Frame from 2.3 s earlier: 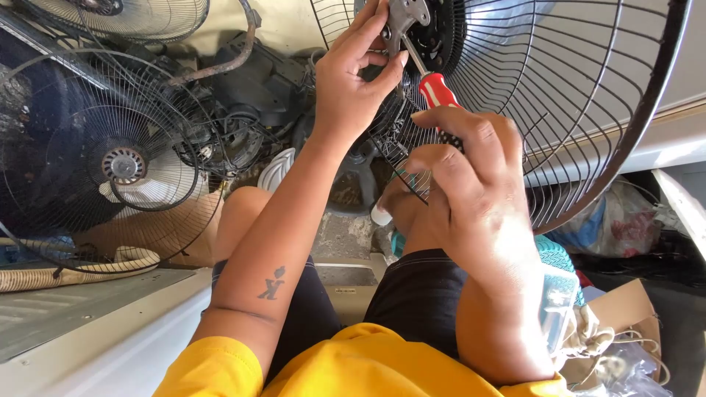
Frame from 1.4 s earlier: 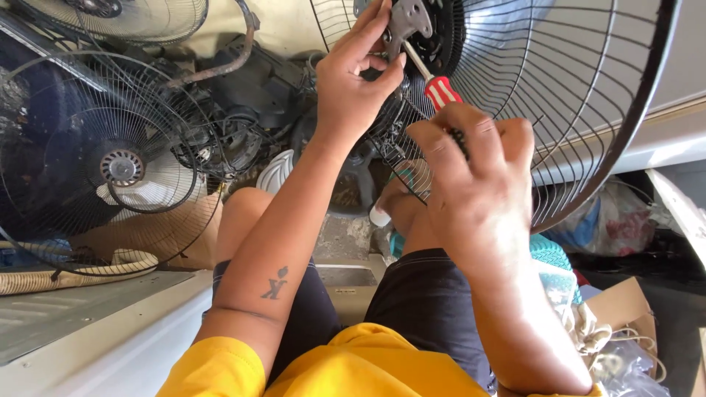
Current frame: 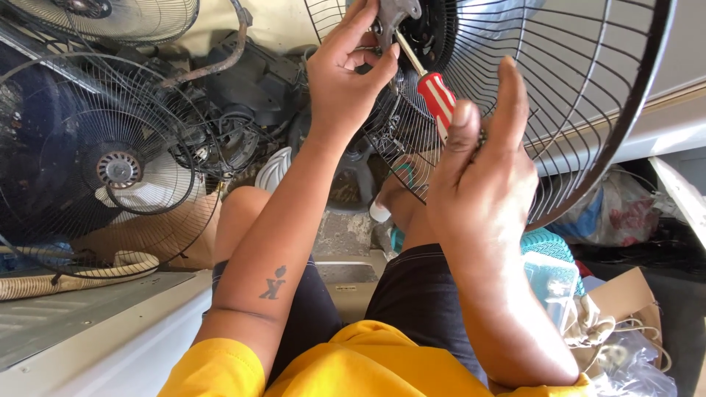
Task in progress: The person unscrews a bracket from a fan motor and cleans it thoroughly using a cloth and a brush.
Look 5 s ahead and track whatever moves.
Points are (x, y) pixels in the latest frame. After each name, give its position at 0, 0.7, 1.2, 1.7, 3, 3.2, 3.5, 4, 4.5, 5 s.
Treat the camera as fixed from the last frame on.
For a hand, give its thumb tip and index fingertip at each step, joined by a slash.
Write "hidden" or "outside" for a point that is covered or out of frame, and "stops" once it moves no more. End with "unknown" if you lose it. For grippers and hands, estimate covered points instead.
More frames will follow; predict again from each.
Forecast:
flag-patterned screwdriver: (438, 99) (430, 88) (436, 89) (435, 95) (431, 85) (430, 94) (425, 94) (428, 89) (429, 88) (443, 96)
left hand: (394, 50)/(374, 3) (395, 49)/(376, 3) (393, 49)/(373, 4) (393, 47)/(380, 2) (395, 46)/(384, 6) stops
right hand: (467, 112)/(509, 65) (459, 134)/(420, 117) (440, 112)/(453, 88) (461, 123)/(416, 124) (448, 120)/(420, 87) (383, 170)/(376, 113) (434, 121)/(433, 84) (433, 116)/(430, 94) (449, 128)/(421, 97) (437, 115)/(475, 100)

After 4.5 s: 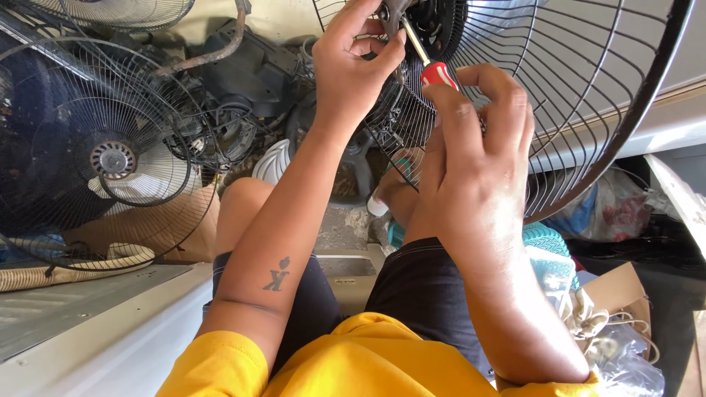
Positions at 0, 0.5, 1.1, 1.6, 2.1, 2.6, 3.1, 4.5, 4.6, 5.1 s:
flag-patterned screwdriver: (437, 77) (451, 86) (449, 78) (447, 79) (446, 87) (450, 90) (452, 92) (422, 217) (413, 222) (407, 233)
three-armed metal bracket: (395, 10) (395, 12) (392, 6) (394, 5) (392, 6) (395, 8) (394, 9) (398, 24) stops
small screw: hidden hidden hidden (400, 20) (400, 20) (403, 21) (402, 23) (356, 135) (345, 139) (342, 145)
left hand: (399, 34)/outside (399, 34)/outside (396, 37)/outside (396, 38)/outside (393, 38)/outside (397, 37)/outside (397, 37)/outside (366, 151)/(366, 140) (354, 148)/(358, 140) (330, 142)/(324, 132)
right hand: (456, 119)/(429, 86) (444, 106)/(484, 90) (448, 125)/(461, 95) (442, 127)/(446, 96) (434, 114)/(456, 93) (448, 110)/(459, 98) (451, 114)/(462, 102) (428, 229)/(438, 217) (420, 234)/(429, 223) (409, 203)/(430, 180)

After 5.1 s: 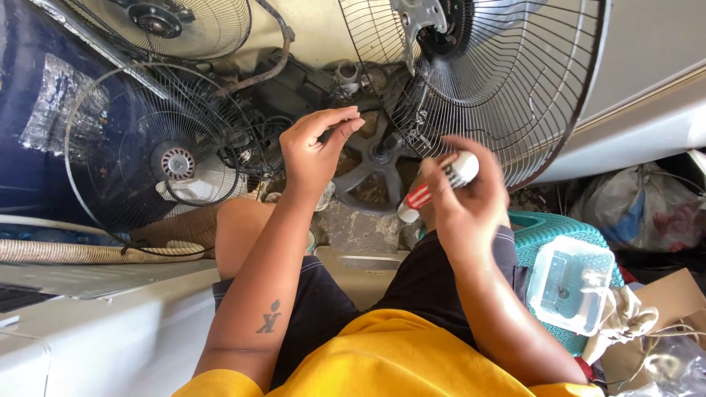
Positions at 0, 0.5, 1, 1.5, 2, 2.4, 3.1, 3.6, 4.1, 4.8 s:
flag-patterned screwdriver: (428, 190) (407, 191) (422, 202) (552, 290) (561, 288) (568, 287) (404, 195) (505, 117) (461, 87) (504, 69)
three-armed metal bracket: (419, 17) (419, 17) (419, 17) (419, 17) (419, 17) (419, 17) (417, 22) (430, 29) (418, 29) (472, 50)
black stand fan with wire guard: (466, 50) (466, 50) (466, 50) (466, 50) (466, 50) (466, 50) (469, 27) (467, 11) (460, 13) (477, 12)
small screw: (372, 135) (369, 141) (381, 159) hidden hidden hidden hidden hidden hidden hidden
left hand: (362, 118)/(357, 108) (372, 142)/(370, 141) (383, 154)/(379, 158) (389, 163)/(370, 137) (351, 122)/(348, 116) (333, 118)/(329, 104) (424, 42)/outside (444, 61)/(441, 67) (306, 13)/outside (319, 80)/(308, 69)
right hand: (429, 162)/(447, 142) (365, 146)/(371, 134) (381, 163)/(383, 151) (544, 250)/(534, 232) (587, 273)/(592, 285) (539, 299)/(561, 301) (383, 181)/(389, 166) (471, 103)/(502, 77) (443, 63)/(446, 50) (489, 69)/(494, 33)

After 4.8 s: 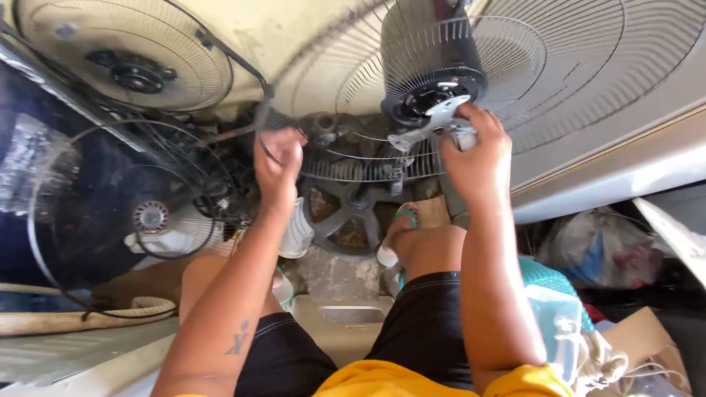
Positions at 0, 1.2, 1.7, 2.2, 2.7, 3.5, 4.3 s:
flag-patterned screwdriver: (466, 139) (455, 158) (438, 215) (396, 248) (389, 259) (367, 248) (365, 245)
three-armed metal bracket: (437, 121) (455, 142) (470, 177) (409, 200) (400, 212) (310, 224) (288, 229)
black stand fan with wire guard: (439, 86) (441, 103) (431, 89) (432, 100) stops
left hand: (297, 146)/(286, 135) (459, 67)/(473, 53) (414, 56)/(429, 19) (334, 225)/(315, 196) (329, 202)/(329, 206) (287, 212)/(285, 223) (295, 238)/(312, 250)
right hand: (452, 138)/(455, 109) (434, 147)/(453, 145) (450, 176)/(471, 167) (409, 201)/(408, 184) (404, 217)/(399, 195) (346, 201)/(342, 203) (309, 270)/(307, 274)

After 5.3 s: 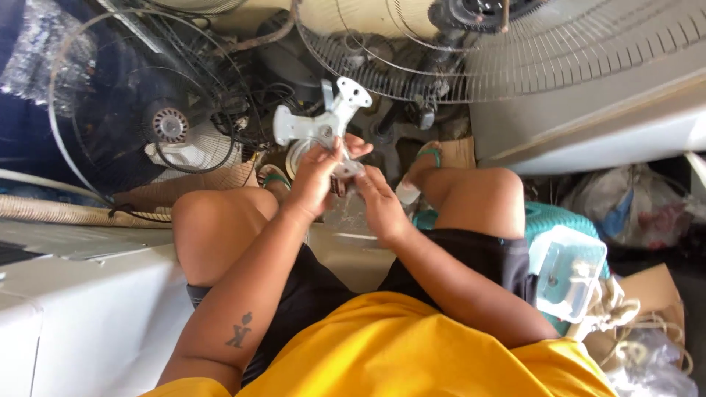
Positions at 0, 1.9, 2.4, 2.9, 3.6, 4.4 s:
flag-patterned screwdriver: (329, 110) (351, 114) (351, 104) hidden hidden (330, 124)
three-armed metal bracket: (327, 128) (355, 141) (356, 135) (328, 107) (335, 119) (338, 123)
beige cloth rag: (607, 309) (656, 311) (691, 225) (343, 119) (370, 102) (350, 135)
left hand: (340, 136)/(354, 142) (364, 161)/(372, 160) (365, 151)/(367, 163) (341, 131)/(350, 134) (346, 131)/(347, 145) (350, 150)/(342, 145)
right hand: (360, 175)/(351, 169) (682, 331)/(679, 330) (629, 217)/(641, 201) (330, 143)/(340, 121) (363, 116)/(365, 104) (350, 148)/(349, 142)

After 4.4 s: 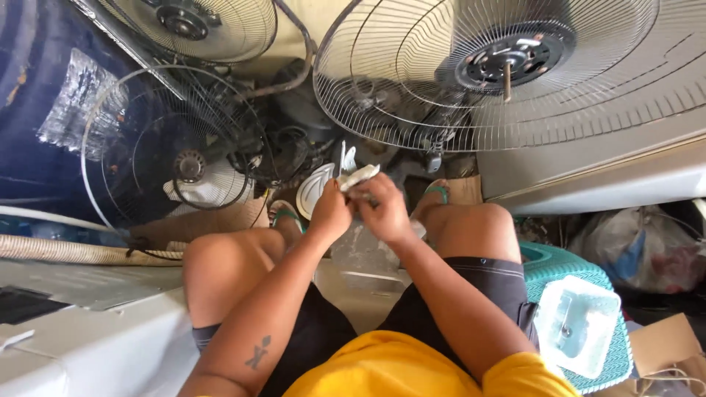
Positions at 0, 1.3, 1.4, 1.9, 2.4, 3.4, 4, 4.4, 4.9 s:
flag-patterned screwdriver: (341, 168) hidden hidden (348, 181) (347, 180) (345, 179) (341, 171) (329, 212) (347, 214)
three-armed metal bracket: (349, 168) (357, 157) (354, 155) (360, 165) (358, 171) (360, 168) (368, 174) (373, 190) (369, 197)
beige cloth rag: (361, 180) (381, 179) (375, 185) (381, 181) (371, 187) (378, 185) (385, 217) (410, 213) (406, 215)
left hand: (360, 194)/(352, 188) (362, 179)/(365, 178) (359, 179)/(366, 179) (364, 199)/(366, 183) (364, 199)/(362, 190) (352, 204)/(348, 184) (337, 181)/(343, 188) (352, 184)/(350, 195) (361, 192)/(353, 217)
right hand: (360, 192)/(359, 187) (377, 185)/(378, 173) (375, 192)/(373, 179) (379, 182)/(378, 174) (367, 189)/(371, 177) (380, 180)/(381, 169) (366, 192)/(372, 186) (393, 198)/(390, 191) (390, 201)/(388, 192)

